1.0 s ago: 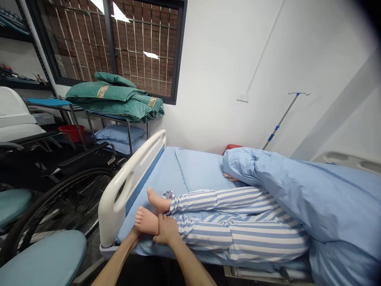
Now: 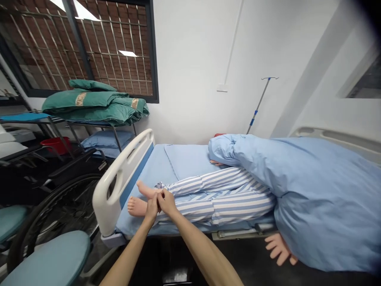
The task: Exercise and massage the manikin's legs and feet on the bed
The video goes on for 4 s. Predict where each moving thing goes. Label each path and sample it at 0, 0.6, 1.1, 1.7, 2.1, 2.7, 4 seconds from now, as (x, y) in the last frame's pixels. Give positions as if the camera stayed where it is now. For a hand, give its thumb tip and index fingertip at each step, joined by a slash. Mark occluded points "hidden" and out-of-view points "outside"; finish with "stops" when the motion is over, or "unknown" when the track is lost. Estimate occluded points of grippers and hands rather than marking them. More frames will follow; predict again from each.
manikin's left leg and foot in striped pajamas: (196, 211) (197, 209) (198, 210) (198, 210) (199, 210) hidden (204, 211)
left hand: (157, 193)/(162, 197) (165, 202)/(165, 202) (167, 198)/(167, 200) stops
right hand: (160, 194)/(159, 198) (167, 192)/(166, 198) (171, 195)/(170, 199) (172, 193)/(171, 199) (169, 185)/(168, 191) (148, 180)/(148, 184) (171, 174)/(171, 180)

